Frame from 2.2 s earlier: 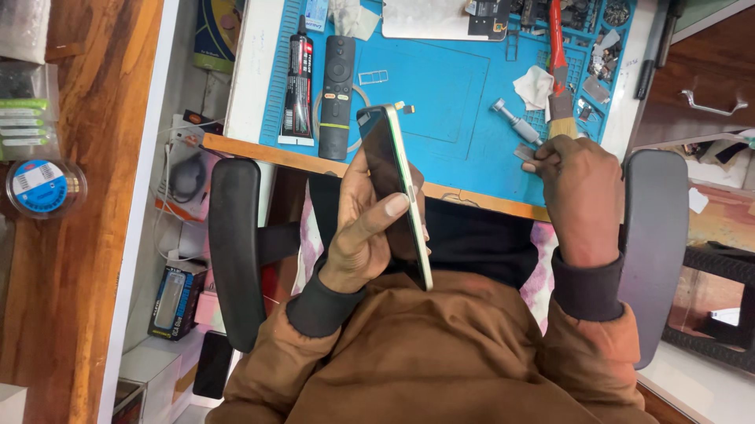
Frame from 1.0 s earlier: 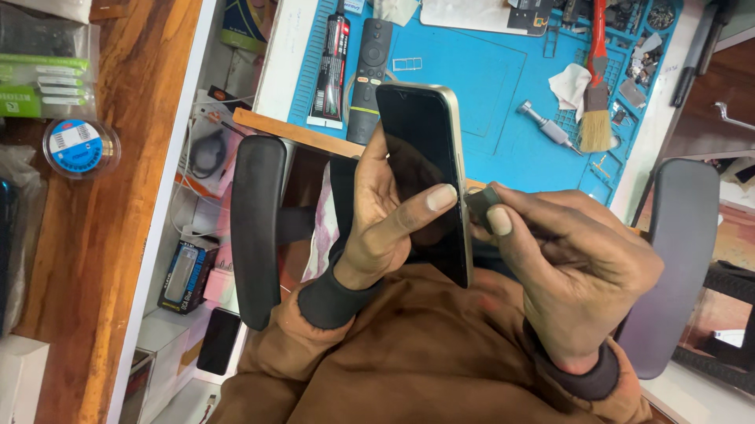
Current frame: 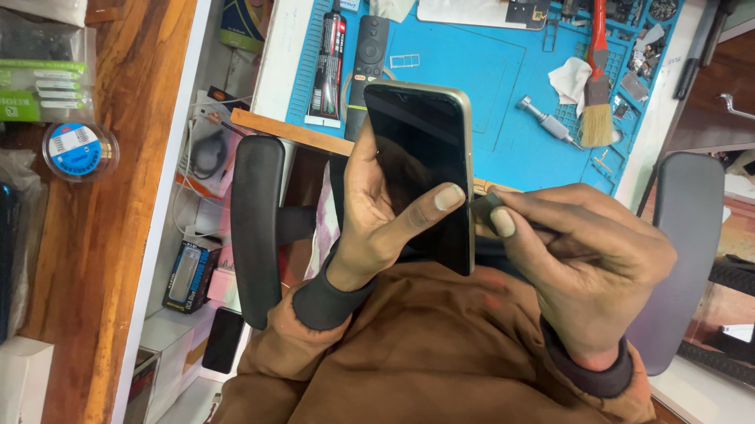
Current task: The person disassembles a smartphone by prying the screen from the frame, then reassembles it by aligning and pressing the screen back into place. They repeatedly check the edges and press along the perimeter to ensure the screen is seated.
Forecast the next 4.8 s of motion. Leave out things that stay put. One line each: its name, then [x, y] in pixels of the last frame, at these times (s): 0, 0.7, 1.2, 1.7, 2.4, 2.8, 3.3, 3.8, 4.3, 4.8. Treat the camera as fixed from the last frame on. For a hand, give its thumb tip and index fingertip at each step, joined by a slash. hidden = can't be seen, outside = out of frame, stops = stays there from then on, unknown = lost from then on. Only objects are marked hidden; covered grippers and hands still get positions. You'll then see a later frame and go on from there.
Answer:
smartphone with black screen and pale green frame: [425, 172] [423, 172] [420, 171] [431, 183] [423, 187] [430, 185] [453, 196] [420, 174] [418, 159] [402, 123]
small metal razor blade: [484, 210] [484, 212] [487, 208] [492, 220] [486, 217] [502, 217] [517, 225] [535, 140] [539, 149] [539, 149]
left hand: [454, 194]/[422, 111] [457, 205]/[419, 112] [465, 195]/[417, 111] [463, 213]/[428, 123] [465, 209]/[427, 116] [473, 207]/[428, 132] [476, 221]/[447, 131] [430, 177]/[404, 102] [419, 133]/[411, 100] [372, 117]/[360, 100]
right hand: [499, 209]/[517, 185] [502, 215]/[517, 193] [495, 213]/[519, 206] [498, 215]/[518, 201] [489, 216]/[514, 203] [508, 218]/[528, 216] [537, 215]/[550, 206] [543, 134]/[543, 123] [497, 189]/[472, 159] [462, 196]/[485, 131]

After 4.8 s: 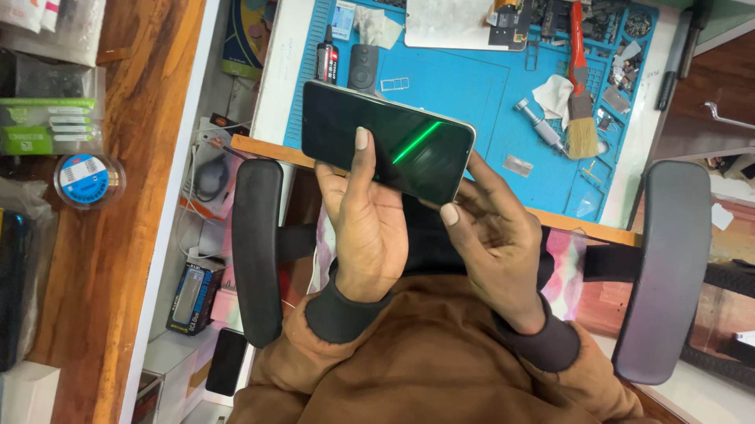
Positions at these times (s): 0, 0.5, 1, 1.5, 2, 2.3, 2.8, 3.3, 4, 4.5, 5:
smartphone with black screen and pale green frame: [388, 144] [379, 157] [400, 156] [406, 165] [400, 160] [399, 165] [402, 160] [417, 152] [415, 151] [434, 133] [423, 151]
left hand: [359, 139]/[349, 123] [368, 137]/[350, 105] [397, 140]/[402, 114] [426, 150]/[389, 111] [411, 144]/[379, 116] [417, 156]/[362, 121] [413, 145]/[398, 130] [460, 174]/[419, 113] [466, 188]/[399, 97] [378, 155]/[392, 109] [376, 162]/[362, 103]
right hand: [448, 210]/[467, 149] [458, 213]/[467, 179] [464, 212]/[470, 188] [482, 201]/[471, 189] [471, 206]/[467, 178] [472, 210]/[472, 183] [471, 212]/[469, 184] [490, 202]/[492, 183] [485, 205]/[484, 185] [482, 175]/[462, 159] [478, 177]/[456, 160]

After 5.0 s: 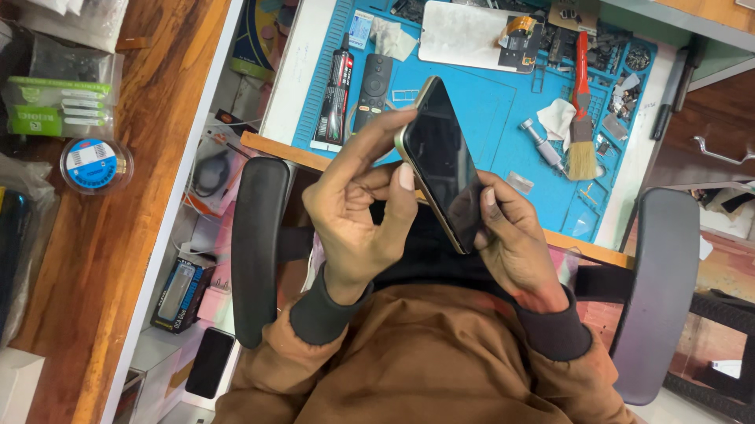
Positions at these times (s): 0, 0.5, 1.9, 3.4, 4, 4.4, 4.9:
smartphone with black screen and pale green frame: [442, 163] [466, 187] [383, 154] [383, 171] [397, 161] [393, 165] [384, 159]
small metal razor blade: [520, 181] [520, 181] hidden [482, 194] [485, 174] [490, 176] [476, 190]
left hand: [404, 170]/[395, 113] [442, 180]/[449, 138] [363, 115]/[343, 100] [395, 147]/[299, 124] [387, 132]/[332, 125] [408, 139]/[313, 127] [392, 131]/[304, 106]
right hand: [489, 192]/[467, 174] [447, 243]/[489, 158] [529, 178]/[525, 173] [478, 189]/[494, 197] [484, 175]/[503, 157] [481, 173]/[495, 170] [477, 188]/[492, 173]

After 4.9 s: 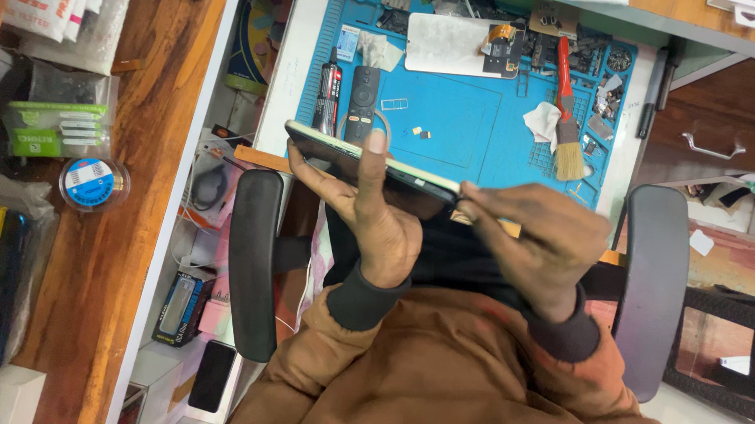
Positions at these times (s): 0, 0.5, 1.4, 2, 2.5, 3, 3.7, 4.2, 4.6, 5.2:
smartphone with black screen and pale green frame: [373, 168] [384, 165] [413, 171] [413, 171] [404, 166] [411, 168] [432, 180] [445, 198] [433, 191] [432, 189]
small metal razor blade: [458, 197] [504, 160] [516, 157] stops
left hand: [379, 142]/[295, 121] [414, 176]/[328, 107] [455, 219]/[385, 94] [453, 221]/[384, 91] [438, 210]/[369, 80] [434, 216]/[381, 88] [423, 244]/[413, 96] [422, 263]/[465, 100] [413, 255]/[465, 84] [410, 259]/[466, 81]
right hand: [464, 194]/[477, 179] [510, 154]/[512, 141] [461, 245]/[448, 201] [459, 241]/[449, 195] [451, 251]/[443, 200] [458, 248]/[452, 186] [468, 213]/[468, 156] [474, 218]/[478, 191] [454, 216]/[459, 205] [450, 205]/[460, 177]

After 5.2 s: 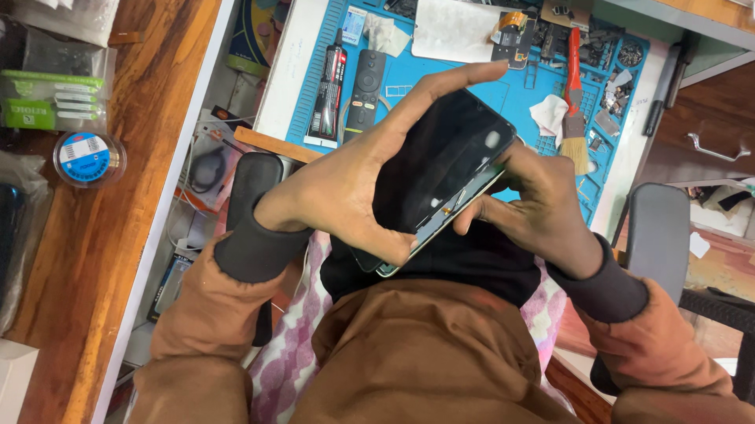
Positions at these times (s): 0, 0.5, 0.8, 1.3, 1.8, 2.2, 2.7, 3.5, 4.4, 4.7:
smartphone with black screen and pale green frame: [439, 179] [439, 178] [437, 181] [437, 181] [430, 178] [428, 175] [425, 169] [413, 165] stops
left hand: [416, 249]/[481, 66] [416, 249]/[477, 78] [414, 244]/[471, 78] [407, 248]/[481, 88] [410, 244]/[479, 90] [399, 241]/[475, 102] [397, 235]/[463, 97] [391, 215]/[449, 96] stops
right hand: [455, 197]/[466, 169] [459, 201]/[460, 196] [465, 198]/[457, 197] [468, 193]/[462, 188] [465, 192]/[457, 198] [468, 191]/[454, 200] [449, 198]/[446, 197] [439, 201]/[431, 189] [439, 195]/[429, 187] [439, 194]/[430, 188]

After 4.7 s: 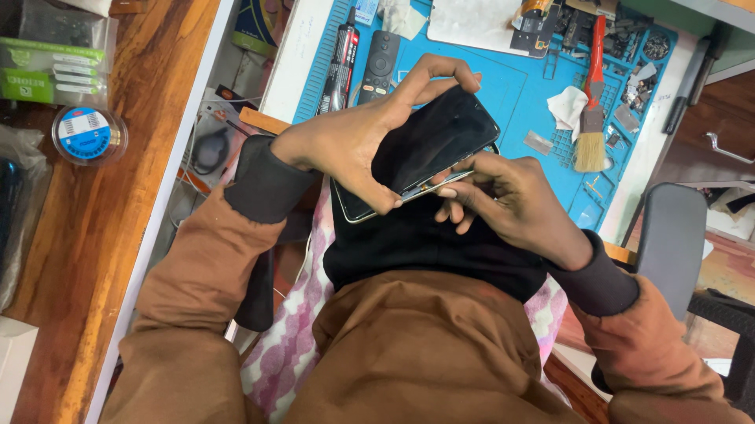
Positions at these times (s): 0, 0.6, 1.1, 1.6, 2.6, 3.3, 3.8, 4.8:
left hand: [394, 210]/[463, 86] [389, 206]/[446, 89] [395, 207]/[450, 87] [396, 200]/[445, 83] [398, 202]/[435, 98] [388, 203]/[428, 99] [386, 203]/[432, 85] [391, 196]/[432, 82]
right hand: [448, 186]/[438, 179] [449, 184]/[446, 181] [461, 177]/[440, 178] [457, 170]/[440, 173] [450, 173]/[440, 174] stops

